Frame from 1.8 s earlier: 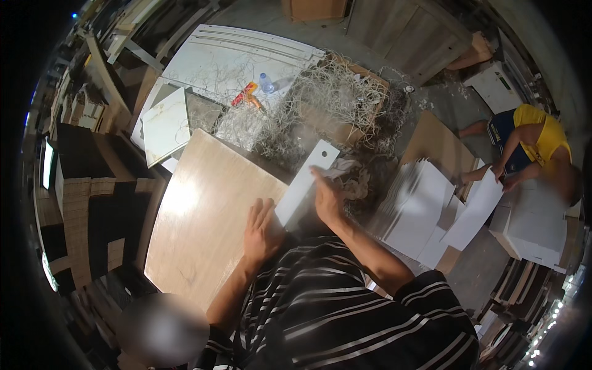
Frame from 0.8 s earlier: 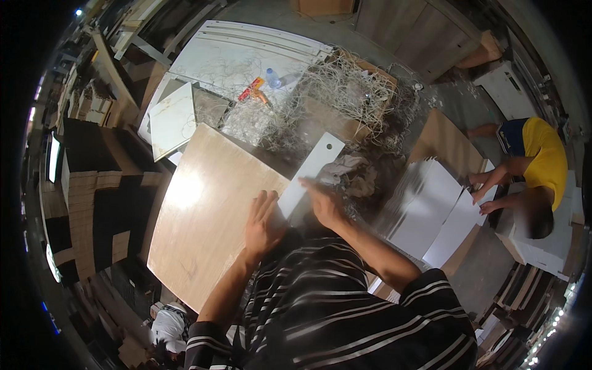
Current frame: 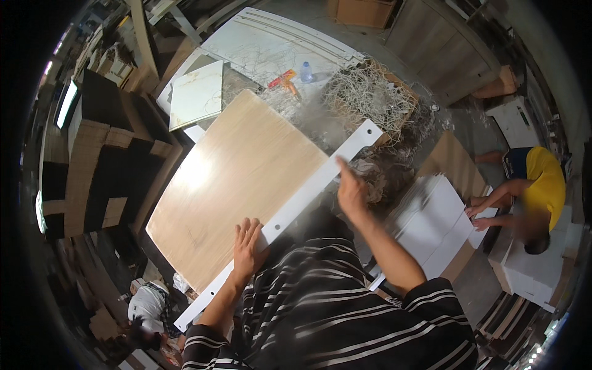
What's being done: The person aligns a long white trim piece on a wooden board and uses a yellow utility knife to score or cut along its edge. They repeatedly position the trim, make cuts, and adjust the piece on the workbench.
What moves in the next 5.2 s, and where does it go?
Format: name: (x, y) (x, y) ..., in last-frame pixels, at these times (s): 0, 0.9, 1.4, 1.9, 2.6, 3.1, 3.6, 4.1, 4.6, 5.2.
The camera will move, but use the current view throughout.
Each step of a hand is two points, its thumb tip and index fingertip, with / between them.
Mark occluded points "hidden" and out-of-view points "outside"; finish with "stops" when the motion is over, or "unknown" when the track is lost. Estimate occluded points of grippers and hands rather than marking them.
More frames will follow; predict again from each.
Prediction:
long white trim piece: (276, 226) (270, 231) (271, 228) (288, 213) (271, 226) (270, 214) (309, 179) (298, 197) (303, 196) (298, 202)
left hand: (265, 247)/(260, 225) (250, 262)/(240, 240) (244, 267)/(234, 248) (239, 273)/(230, 253) (242, 269)/(233, 249) (241, 258)/(230, 241) (289, 212)/(281, 191) (261, 249)/(250, 229) (239, 274)/(231, 256) (236, 275)/(225, 258)
right hand: (344, 174)/(339, 156) (306, 215)/(303, 198) (268, 264)/(258, 251) (371, 150)/(374, 133) (304, 212)/(303, 195) (259, 264)/(247, 250) (311, 258)/(313, 241) (337, 199)/(336, 181) (295, 227)/(284, 213) (264, 258)/(249, 245)

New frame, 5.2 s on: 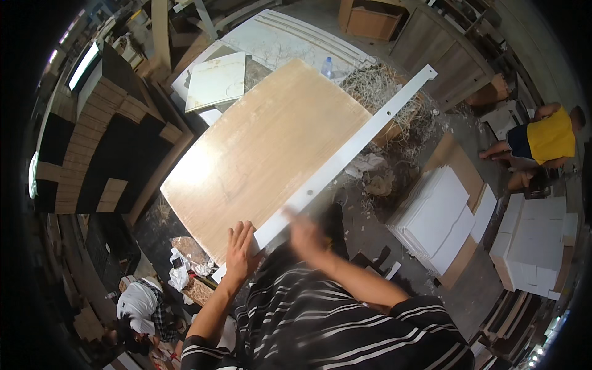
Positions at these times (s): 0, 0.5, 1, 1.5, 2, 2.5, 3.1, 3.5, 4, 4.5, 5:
long white trim piece: (335, 166) (340, 159) (342, 166) (332, 168) (331, 168) (329, 168) (301, 138) (303, 143) (308, 150) (308, 168) (311, 166)
yellow utility knife: hidden hidden (414, 136) hidden hidden hidden (355, 232) (363, 227) (329, 197) hidden hidden
left hand: (260, 251)/(252, 227) (256, 256)/(248, 232) (251, 265)/(245, 239) (257, 255)/(252, 231) (263, 247)/(257, 224) (264, 244)/(257, 224) (268, 259)/(254, 242) (297, 261)/(277, 251) (292, 292)/(297, 293) (296, 292)/(302, 296) (294, 293)/(303, 295)
right hand: (298, 226)/(284, 208) (375, 152)/(377, 135) (413, 104)/(413, 89) (309, 210)/(306, 194) (297, 221)/(292, 204) (304, 244)/(298, 227) (347, 211)/(346, 192) (350, 212)/(343, 196) (326, 195)/(314, 180) (323, 291)/(299, 288) (322, 294)/(298, 293)

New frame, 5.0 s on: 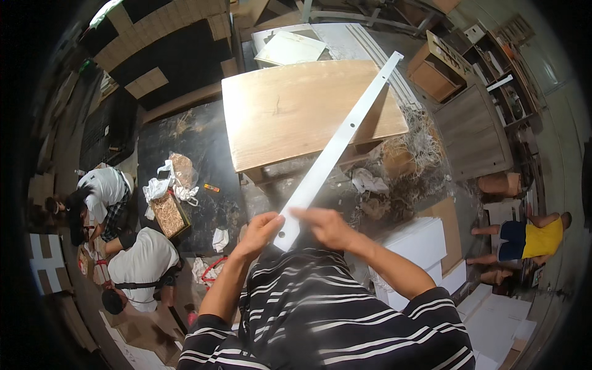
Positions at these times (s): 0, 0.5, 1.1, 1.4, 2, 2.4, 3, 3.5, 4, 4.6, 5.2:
yellow utility knife: hidden hidden hidden hidden (375, 115) hidden hidden hidden hidden (327, 236) hidden
left hand: (281, 218)/(286, 227) (285, 221)/(290, 231) (293, 212)/(297, 221) (290, 211)/(296, 218) (278, 235)/(286, 240) (282, 228)/(290, 234) (285, 228)/(292, 235) (289, 222)/(296, 228) (292, 214)/(299, 220) (292, 219)/(297, 224) (285, 217)/(292, 220)
right hand: (308, 227)/(290, 212) (314, 239)/(295, 223) (320, 242)/(307, 222) (320, 236)/(312, 215) (374, 115)/(369, 98) (323, 224)/(304, 204) (317, 237)/(295, 221) (315, 256)/(296, 238) (313, 262)/(303, 243) (310, 213)/(311, 215) (316, 224)/(296, 205)

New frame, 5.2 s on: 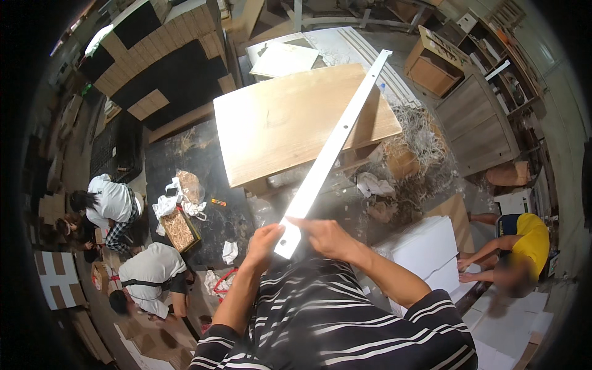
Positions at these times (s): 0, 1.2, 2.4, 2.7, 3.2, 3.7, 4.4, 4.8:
long white trim piece: (349, 120) (306, 110) (351, 90) (379, 116) (401, 194) (379, 264) (308, 295) (302, 297)
yellow utility knife: hidden (370, 235) (359, 240) (369, 254) (354, 279) (335, 306) (254, 307) (261, 308)
left hand: (281, 227)/(288, 230) (192, 219)/(195, 218) (293, 116)/(287, 110) (304, 114)/(303, 109) (389, 183)/(402, 169) (395, 258)/(395, 250) (380, 267)/(387, 265) (363, 269)/(363, 280)
right hand: (310, 232)/(289, 215) (359, 217)/(351, 209) (364, 231)/(353, 234) (378, 241)/(370, 239) (391, 273)/(395, 273) (353, 279)/(364, 288) (279, 300)/(284, 308) (263, 300)/(267, 307)

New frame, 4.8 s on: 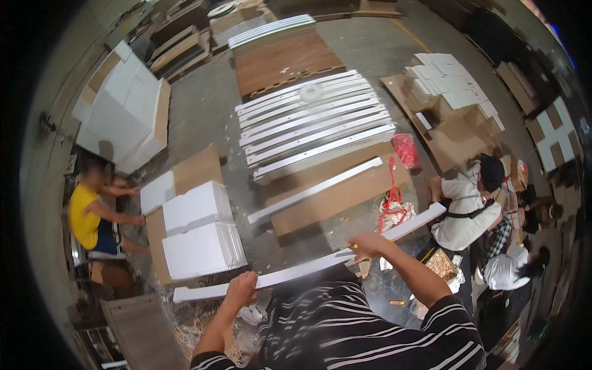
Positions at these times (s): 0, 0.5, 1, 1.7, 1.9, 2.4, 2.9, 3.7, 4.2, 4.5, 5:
long white trim piece: (314, 265) (315, 223) (319, 195) (320, 193) (320, 193) (318, 196) (321, 196) (320, 196) (323, 205) (321, 195) (330, 177)
yellow utility knife: (357, 246) (371, 194) (349, 183) (349, 183) (350, 183) (393, 164) (394, 172) (391, 162) (381, 165) (362, 188) (372, 175)
left hand: (255, 290)/(254, 281) (266, 256)/(265, 255) (266, 222)/(268, 211) (272, 219)/(272, 209) (272, 219)/(272, 208) (233, 229)/(232, 234) (238, 229)/(240, 233) (249, 231)/(247, 223) (245, 233)/(236, 227) (239, 232)/(240, 235) (254, 206)/(254, 211)
right hand: (354, 259)/(351, 247) (349, 211)/(345, 200) (335, 192)/(332, 186) (335, 189)/(332, 184) (336, 190)/(333, 183) (384, 163)/(394, 161) (385, 162)/(391, 165) (383, 166)/(382, 163) (378, 167)/(381, 160) (357, 177)/(361, 179) (368, 163)/(371, 165)

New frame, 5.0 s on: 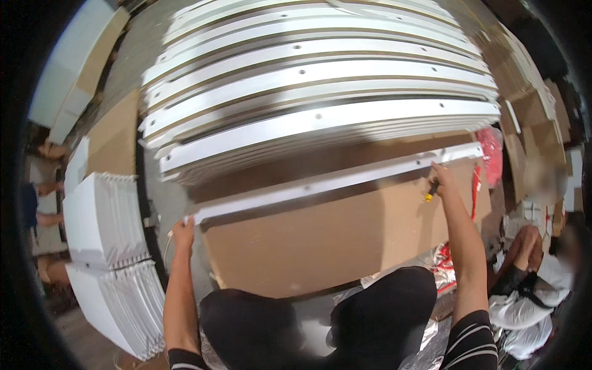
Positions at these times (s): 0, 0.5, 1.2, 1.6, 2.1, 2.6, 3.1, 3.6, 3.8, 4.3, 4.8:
long white trim piece: (361, 110) (361, 110) (361, 110) (361, 110) (369, 124) (407, 197) hidden hidden hidden hidden hidden
yellow utility knife: (433, 187) (435, 230) (422, 325) (404, 185) (373, 134) (415, 195) hidden hidden hidden hidden hidden
left hand: (191, 216)/(192, 223) (211, 252)/(203, 246) outside outside outside outside outside unknown
right hand: (431, 161)/(435, 167) (418, 214)/(420, 203) (414, 330)/(420, 325) (403, 187)/(399, 169) (380, 131)/(373, 121) (417, 213)/(406, 189) unknown

